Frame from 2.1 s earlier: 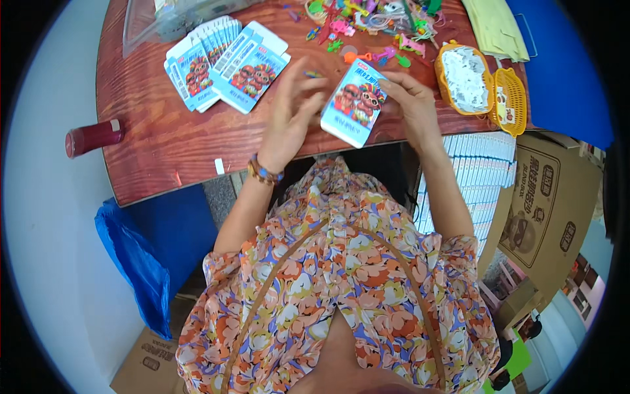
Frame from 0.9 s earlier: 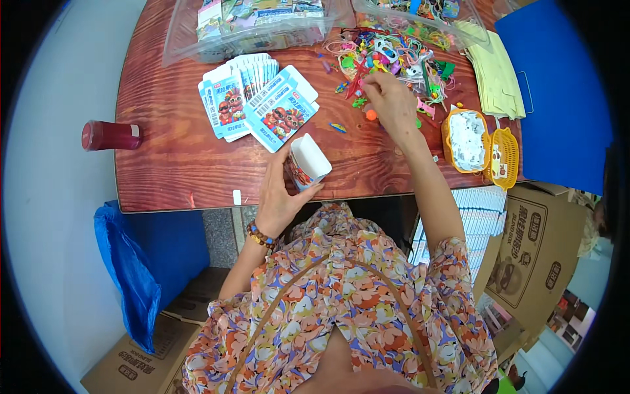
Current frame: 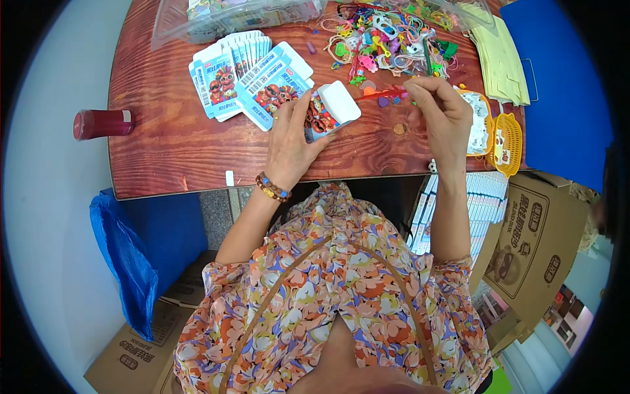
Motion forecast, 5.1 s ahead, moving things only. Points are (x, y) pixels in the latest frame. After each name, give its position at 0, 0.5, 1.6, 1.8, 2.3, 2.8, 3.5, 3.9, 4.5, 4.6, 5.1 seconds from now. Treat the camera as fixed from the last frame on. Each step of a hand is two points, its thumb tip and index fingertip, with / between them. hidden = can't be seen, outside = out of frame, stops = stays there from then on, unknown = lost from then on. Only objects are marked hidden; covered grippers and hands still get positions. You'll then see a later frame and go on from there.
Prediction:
blue cartoon blind box: (328, 110) (328, 110) (282, 123) (285, 113) (309, 109) (312, 107) (324, 120) (334, 114) (322, 123) (319, 125) (321, 118)
silvery card packet: hidden hidden outside outside (347, 97) (314, 97) hidden hidden hidden hidden hidden
orange plastic toy: (369, 92) (369, 92) (369, 92) (369, 92) (369, 92) (369, 92) (372, 97) (386, 89) hidden hidden hidden
red plastic toy stick: (384, 95) (392, 91) hidden hidden hidden hidden hidden hidden hidden (363, 84) (360, 89)
left hand: (330, 134)/(309, 92) (333, 135)/(311, 91) (297, 149)/(257, 104) (299, 136)/(260, 93) (314, 132)/(294, 80) (315, 132)/(293, 87) (321, 147)/(303, 102) (329, 139)/(316, 94) (324, 149)/(304, 104) (322, 150)/(300, 105) (322, 145)/(300, 100)
right hand: (411, 88)/(405, 83) (415, 98)/(409, 92) outside outside (359, 70)/(351, 63) (377, 74)/(373, 63) (387, 100)/(388, 94) (402, 94)/(402, 95) (379, 91)/(376, 84) (381, 83)/(379, 77) (376, 75)/(373, 62)

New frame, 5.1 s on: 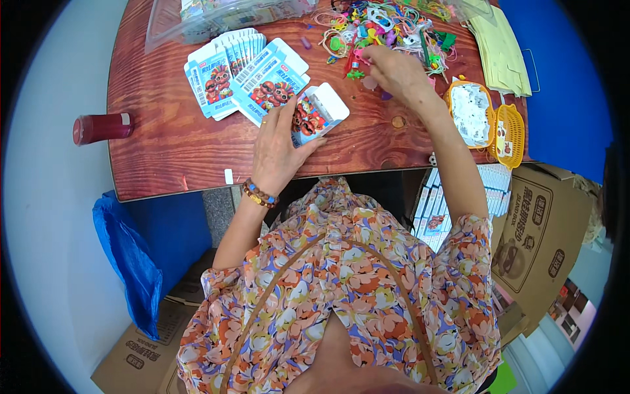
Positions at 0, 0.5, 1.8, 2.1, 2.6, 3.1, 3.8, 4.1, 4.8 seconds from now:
blue cartoon blind box: (316, 114) (334, 109) (372, 122) (373, 125) (391, 127) (396, 119) (365, 107) (363, 107) (383, 125)
small white cartoon sticker: hidden hidden (506, 147) (506, 147) (501, 123) (455, 114) hidden hidden hidden
left hand: (318, 141)/(293, 97) (338, 135)/(313, 90) (365, 146)/(359, 97) (366, 148)/(361, 100) (380, 150)/(381, 101) (382, 142)/(383, 94) (365, 133)/(352, 85) (362, 133)/(349, 83) (378, 149)/(376, 99)
right hand: (371, 69)/(367, 56) (368, 79)/(364, 72) (457, 108)/(463, 104) (469, 105)/(468, 104) (486, 111)/(485, 112) (456, 108)/(453, 106) (461, 105)/(461, 98) (433, 98)/(437, 92) (441, 155)/(447, 147)

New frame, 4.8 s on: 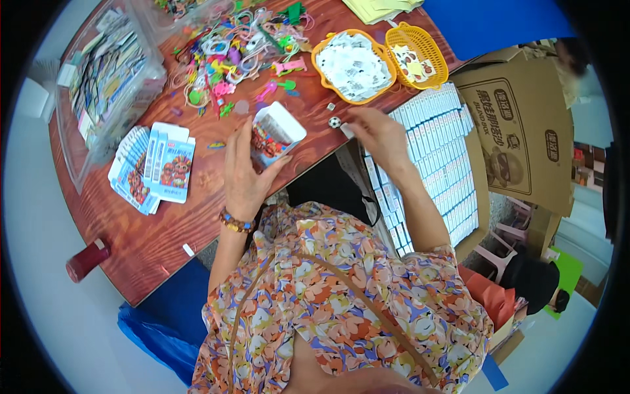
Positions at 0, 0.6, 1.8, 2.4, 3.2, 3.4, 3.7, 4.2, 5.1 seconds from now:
blue cartoon blind box: (274, 135) (273, 138) (255, 127) (258, 157) (262, 175) (264, 176) (267, 179) (268, 183) (324, 182)
left hand: (285, 158)/(251, 118) (284, 161)/(251, 120) (272, 147)/(229, 119) (251, 161)/(231, 135) (256, 177)/(241, 154) (260, 177)/(242, 155) (262, 175)/(236, 152) (265, 178)/(247, 150) (303, 183)/(297, 157)
right hand: (358, 120)/(359, 109) (417, 66)/(416, 64) (266, 144)/(261, 121) (273, 143)/(265, 132) (265, 143)/(256, 140) (267, 147)/(256, 144) (273, 152)/(261, 147) (280, 163)/(261, 155) (341, 169)/(333, 164)

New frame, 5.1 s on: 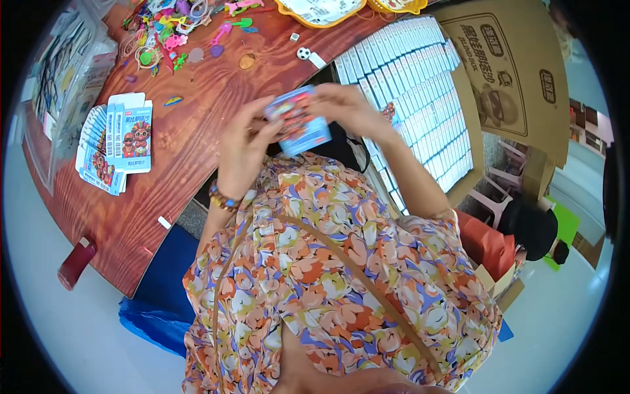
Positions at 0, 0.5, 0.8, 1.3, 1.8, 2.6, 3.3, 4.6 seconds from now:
blue cartoon blind box: (298, 120) (410, 110) (400, 116) (395, 123) hidden hidden hidden hidden
blue cartoon blind box: (130, 135) (130, 135) (130, 135) (130, 135) (130, 135) (135, 133) (201, 108) (203, 124)
blue cartoon blind box: (390, 113) (390, 113) (382, 121) (383, 129) hidden hidden hidden hidden
left hand: (273, 124)/(263, 96) (267, 132)/(258, 102) (264, 134)/(258, 104) (265, 134)/(257, 105) (266, 137)/(258, 108) (150, 143)/(119, 150) (222, 133)/(169, 103) (200, 129)/(174, 107)
right hand: (315, 104)/(306, 100) (412, 108)/(416, 105) (405, 112)/(404, 114) (396, 120)/(395, 118) (382, 129)/(386, 115) (401, 110)/(410, 103) (206, 85)/(193, 79) (209, 93)/(199, 90)

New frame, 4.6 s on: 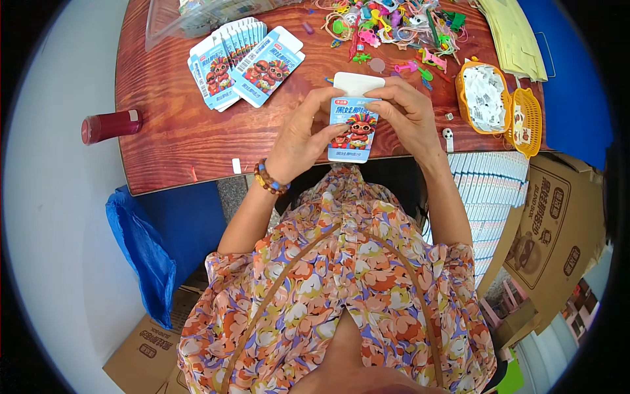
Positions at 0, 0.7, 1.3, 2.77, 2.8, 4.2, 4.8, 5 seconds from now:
blue cartoon blind box: (352, 126) (358, 139) (357, 138) (350, 103) (342, 106) (286, 95) (273, 105) (279, 105)
left hand: (344, 126)/(341, 92) (351, 137)/(347, 98) (353, 137)/(342, 92) (359, 132)/(311, 69) (356, 131)/(310, 70) (303, 119)/(263, 78) (287, 130)/(250, 91) (292, 130)/(252, 88)
right hand: (372, 107)/(367, 97) (382, 103)/(371, 95) (379, 119)/(368, 104) (372, 98)/(362, 89) (364, 98)/(352, 91) outside outside outside

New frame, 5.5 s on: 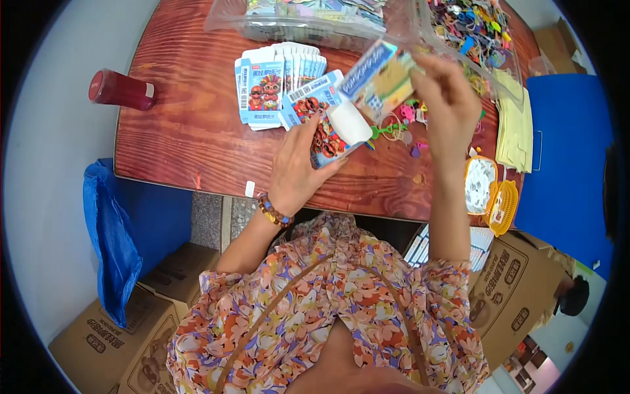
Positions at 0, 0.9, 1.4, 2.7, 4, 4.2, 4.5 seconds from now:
blue cartoon blind box: (338, 135) (362, 149) (336, 155) (338, 162) (376, 163) (366, 164) (397, 182)
blue and yellow card packet: (379, 81) (360, 137) (332, 145) hidden hidden hidden hidden
green toy with cord loop: (386, 129) (378, 126) (374, 125) (352, 152) hidden hidden hidden
small green plastic toy: hidden hidden hidden (368, 128) (393, 142) hidden hidden
left hand: (340, 159)/(317, 112) (359, 171)/(347, 124) (336, 178)/(320, 133) (334, 184)/(322, 139) (363, 183)/(364, 140) (364, 185)/(360, 142) (386, 200)/(393, 157)
right hand: (419, 68)/(413, 54) (395, 160)/(397, 148) (389, 127)/(395, 121) (365, 153)/(365, 148) (398, 159)/(401, 157) (452, 168)/(450, 163) (470, 181)/(477, 175)

